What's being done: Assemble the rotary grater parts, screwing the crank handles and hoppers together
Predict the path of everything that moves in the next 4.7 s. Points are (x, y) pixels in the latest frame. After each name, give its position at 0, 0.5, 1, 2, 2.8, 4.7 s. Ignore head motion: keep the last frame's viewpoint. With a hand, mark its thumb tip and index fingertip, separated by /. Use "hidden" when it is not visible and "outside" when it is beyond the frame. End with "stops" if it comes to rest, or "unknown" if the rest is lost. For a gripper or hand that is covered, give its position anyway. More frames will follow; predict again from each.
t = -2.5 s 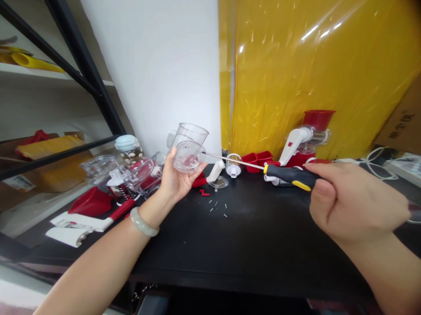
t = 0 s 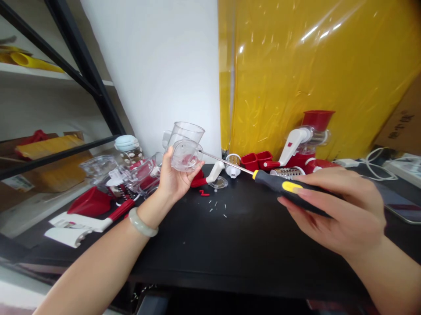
clear plastic grater hopper housing: (185, 143) (185, 142) (189, 145) (189, 145) (187, 144) (174, 143)
black and yellow screwdriver: (273, 182) (274, 180) (280, 178) (282, 180) (275, 180) (228, 190)
small clear plastic mounting plate: (185, 155) (185, 155) (189, 157) (189, 157) (187, 157) (175, 154)
left hand: (173, 145)/(188, 146) (172, 145)/(188, 146) (177, 147)/(190, 147) (177, 147)/(190, 147) (175, 146)/(189, 147) (160, 150)/(176, 148)
right hand: (284, 194)/(291, 198) (288, 195)/(289, 189) (302, 194)/(299, 181) (303, 200)/(302, 176) (288, 200)/(291, 182) (239, 232)/(228, 228)

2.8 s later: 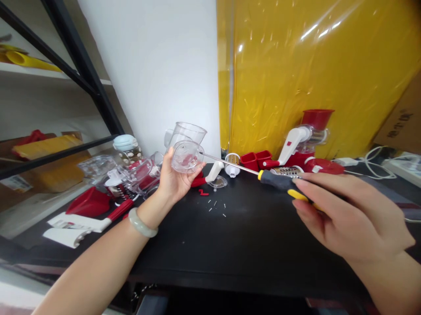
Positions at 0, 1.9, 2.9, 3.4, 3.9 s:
clear plastic grater hopper housing: (186, 144) (173, 142) stops
black and yellow screwdriver: (275, 180) (228, 190) (234, 179) (237, 173) (242, 175)
small clear plastic mounting plate: (186, 157) (175, 154) stops
left hand: (174, 146)/(189, 146) (159, 150)/(175, 148) stops
right hand: (287, 200)/(291, 182) (239, 232)/(228, 229) unknown

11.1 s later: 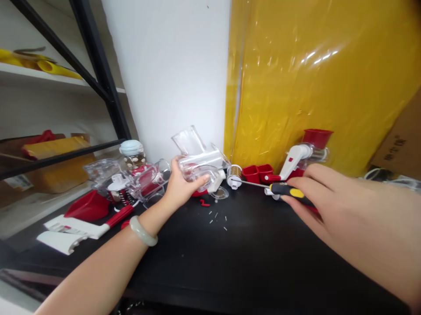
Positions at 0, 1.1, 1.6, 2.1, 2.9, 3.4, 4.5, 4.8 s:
clear plastic grater hopper housing: (199, 157) (203, 165) (204, 166) (210, 170) (214, 171) (212, 176) (214, 175) (213, 179)
black and yellow screwdriver: hidden (267, 214) hidden hidden (270, 223) stops
small clear plastic mounting plate: (208, 179) (214, 184) (216, 184) (226, 185) (239, 176) (237, 179) (235, 185) (232, 194)
left hand: (205, 178)/(189, 159) (214, 178)/(194, 171) (216, 176)/(207, 170) (219, 179)/(219, 175) (199, 163)/(205, 169) (205, 171)/(203, 172) (203, 177)/(196, 159) (206, 181)/(192, 150)

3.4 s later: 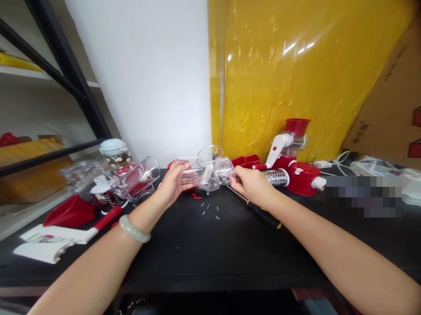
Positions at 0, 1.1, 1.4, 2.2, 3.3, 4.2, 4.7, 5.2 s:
clear plastic grater hopper housing: (199, 170) (201, 169) (200, 172) (203, 163) (204, 165) (203, 165) (198, 162) (198, 161)
small clear plastic mounting plate: (224, 171) (222, 176) (220, 185) (212, 184) (216, 185) (214, 184) (216, 190) (228, 181)
left hand: (192, 165)/(190, 166) (189, 171)/(182, 154) (192, 174)/(177, 145) (217, 186)/(199, 167) (219, 189)/(196, 174) (213, 181)/(194, 172) (210, 177)/(191, 169) (211, 181)/(189, 167)
right hand: (232, 178)/(237, 182) (227, 187)/(224, 163) (225, 198)/(219, 171) (218, 184)/(217, 178) (219, 184)/(218, 178) (218, 184)/(217, 183) (221, 181)/(221, 183) (223, 182)/(228, 168)

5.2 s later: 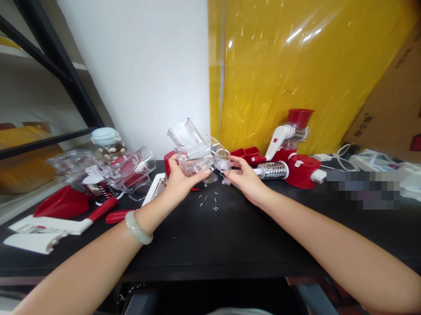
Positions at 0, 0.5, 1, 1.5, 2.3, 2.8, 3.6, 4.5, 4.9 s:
clear plastic grater hopper housing: (195, 151) (196, 152) (192, 148) (190, 146) (188, 146) (203, 153) (196, 148) (156, 125) (146, 146)
small clear plastic mounting plate: (226, 172) (227, 171) (248, 154) (244, 167) (238, 172) (238, 177) (238, 177) (238, 177) hidden
left hand: (209, 172)/(186, 158) (209, 175)/(187, 158) (208, 173)/(182, 155) (206, 168)/(179, 152) (204, 167)/(178, 152) (210, 178)/(193, 149) (201, 172)/(187, 149) (202, 180)/(204, 172) (200, 179)/(203, 172)
right hand: (222, 174)/(226, 159) (224, 170)/(227, 157) (244, 149)/(246, 148) (241, 178)/(238, 162) (234, 179)/(236, 169) (217, 157)/(224, 130) (216, 146)/(228, 121) (151, 124)/(154, 106) (143, 148)/(144, 132)

